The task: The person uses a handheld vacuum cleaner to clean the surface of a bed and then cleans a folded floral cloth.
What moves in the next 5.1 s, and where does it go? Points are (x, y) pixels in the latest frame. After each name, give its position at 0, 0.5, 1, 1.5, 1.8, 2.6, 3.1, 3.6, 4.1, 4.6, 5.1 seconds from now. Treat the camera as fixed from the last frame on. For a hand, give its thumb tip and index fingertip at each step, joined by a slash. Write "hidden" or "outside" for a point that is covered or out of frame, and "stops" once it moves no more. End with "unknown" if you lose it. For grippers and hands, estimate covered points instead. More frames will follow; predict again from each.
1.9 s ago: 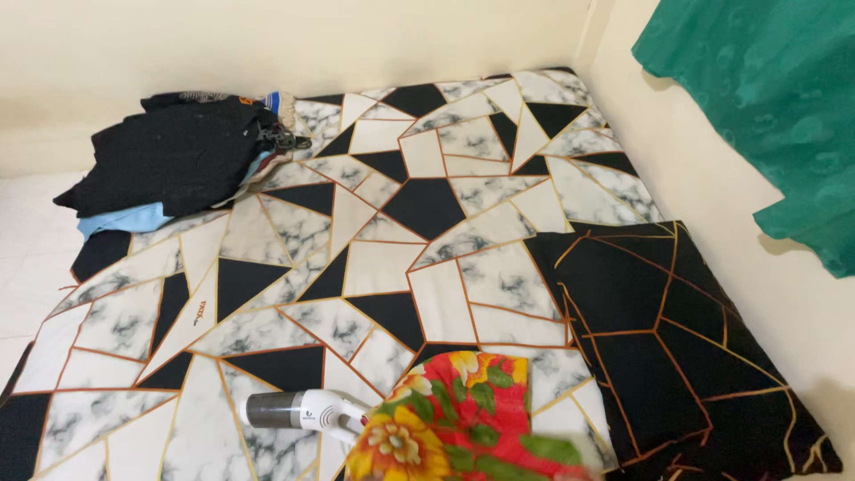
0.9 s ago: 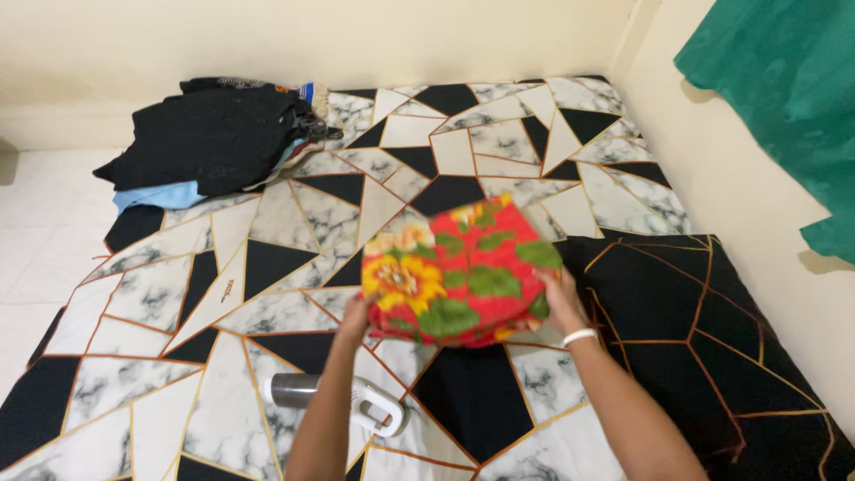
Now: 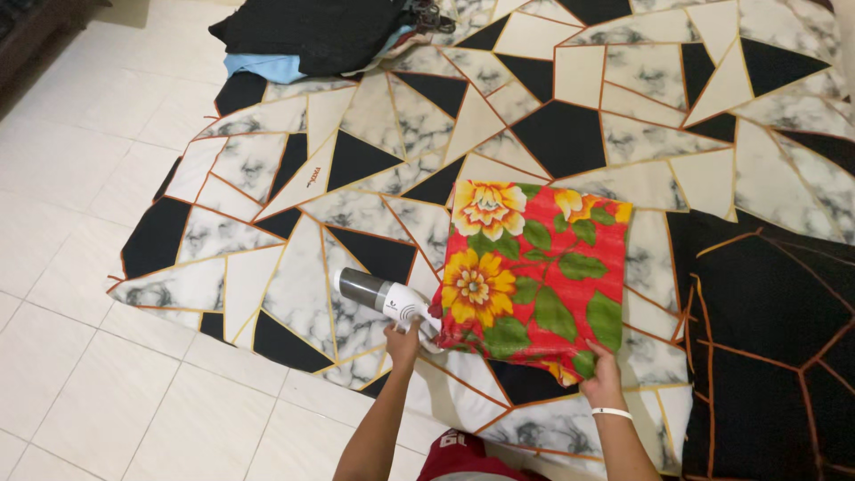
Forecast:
folded red floral cloth: (534, 277) (521, 284) (534, 298) stops
white handheld vacuum cleaner: (398, 303) (379, 288) (427, 329) (559, 336) (594, 349) (588, 337) (557, 308) (525, 216) (509, 214) (489, 246) (469, 265)
left hand: (419, 315)/(390, 320) (408, 286)/(370, 304) (437, 325)/(419, 324) (483, 314)/(455, 302) (467, 304)/(436, 299) (444, 328)/(414, 310) (462, 343)/(427, 322) (459, 343)/(429, 322) (460, 348)/(431, 327) (452, 254)/(455, 250) (478, 232)/(470, 217)
right hand: (585, 336)/(587, 323) (567, 353)/(584, 357) (501, 368)/(509, 354) (535, 394)/(539, 380) (567, 411)/(571, 400) (558, 402)/(567, 388) (548, 380)/(557, 361) (518, 308)/(518, 310) (496, 287)/(496, 287) (479, 274)/(480, 278) (467, 273)/(468, 281)

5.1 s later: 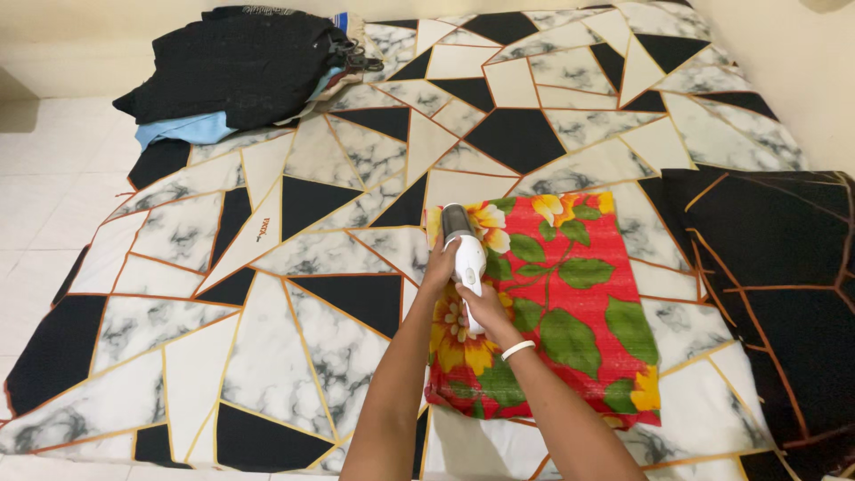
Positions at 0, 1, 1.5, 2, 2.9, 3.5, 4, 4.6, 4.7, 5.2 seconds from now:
white handheld vacuum cleaner: (466, 257) (468, 287) (468, 313) (474, 350) (477, 426) (472, 465) outside (515, 479) (515, 476) (513, 443)
left hand: (458, 240)/(444, 229) (458, 267)/(446, 252) (457, 293)/(440, 279) (465, 333)/(448, 310) (468, 410)/(446, 380) (463, 449)/(434, 404) (475, 470)/(450, 414) (506, 466)/(478, 412) (506, 461)/(478, 408) (512, 424)/(474, 375)
right hand: (459, 285)/(461, 294) (460, 320)/(463, 330) (460, 352)/(463, 361) (464, 399)/(467, 409) outside outside outside outside outside outside

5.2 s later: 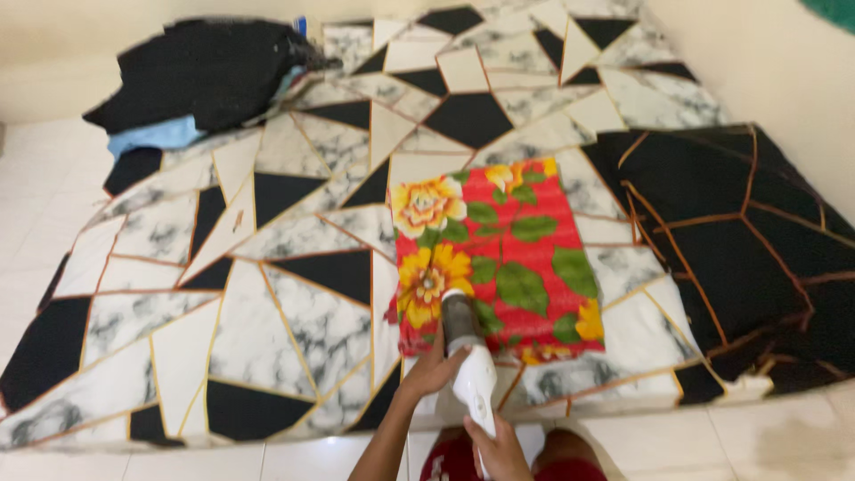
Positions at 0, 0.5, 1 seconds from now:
white handheld vacuum cleaner: (472, 367) (469, 333) (467, 315)
left hand: (468, 348)/(437, 320) (470, 311)/(442, 287) (439, 279)/(437, 270)
right hand: (469, 417)/(466, 418) (464, 384)/(462, 385) (463, 363)/(466, 360)

